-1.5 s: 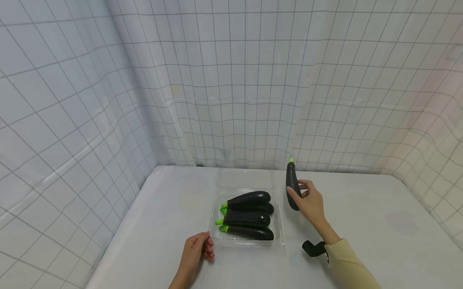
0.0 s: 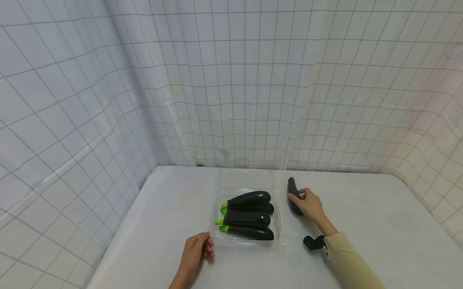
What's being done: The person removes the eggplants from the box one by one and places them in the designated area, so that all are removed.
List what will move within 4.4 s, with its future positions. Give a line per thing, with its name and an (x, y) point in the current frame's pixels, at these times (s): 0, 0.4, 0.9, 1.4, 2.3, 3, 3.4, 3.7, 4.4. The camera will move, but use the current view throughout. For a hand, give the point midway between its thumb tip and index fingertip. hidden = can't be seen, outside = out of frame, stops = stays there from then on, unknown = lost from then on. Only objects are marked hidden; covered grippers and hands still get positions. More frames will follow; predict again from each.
right hand: (287, 193) (288, 193) (289, 193) (291, 193) (293, 193) (292, 185) (278, 181) (264, 184) (242, 207)

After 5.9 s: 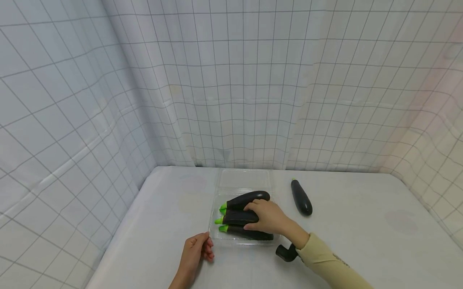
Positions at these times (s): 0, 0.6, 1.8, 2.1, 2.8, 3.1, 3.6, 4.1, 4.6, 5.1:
dark purple eggplant: (244, 218) (244, 218) (243, 214) (241, 211) (244, 205) (247, 201) (251, 198) (259, 191) (267, 191) (278, 186)
right hand: (237, 220) (237, 220) (238, 216) (237, 213) (241, 209) (242, 206) (246, 204) (254, 196) (261, 195) (272, 190)

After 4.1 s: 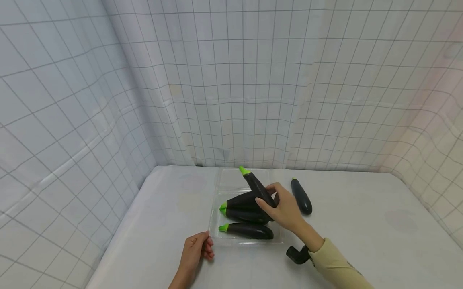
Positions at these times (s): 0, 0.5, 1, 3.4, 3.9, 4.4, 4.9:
dark purple eggplant: (259, 190) (267, 191) (278, 186) (314, 182) (316, 183) (319, 187) (318, 190)
right hand: (253, 196) (261, 194) (272, 189) (307, 183) (309, 184) (312, 187) (312, 190)

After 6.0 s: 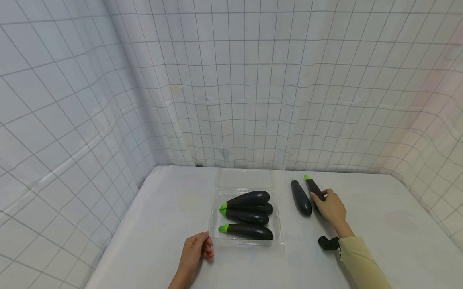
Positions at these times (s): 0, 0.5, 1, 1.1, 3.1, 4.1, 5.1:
right hand: (310, 194) (311, 194) (309, 194) (309, 194) (281, 184) (260, 192) (241, 195)

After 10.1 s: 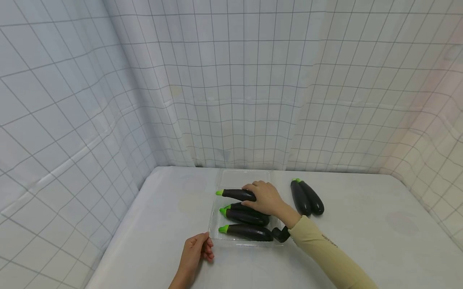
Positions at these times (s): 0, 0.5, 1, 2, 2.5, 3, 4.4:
dark purple eggplant: (244, 195) (243, 193) (242, 192) (243, 190) (244, 187) (246, 186) (268, 178)
right hand: (235, 196) (233, 194) (233, 194) (235, 191) (238, 189) (239, 188) (261, 180)

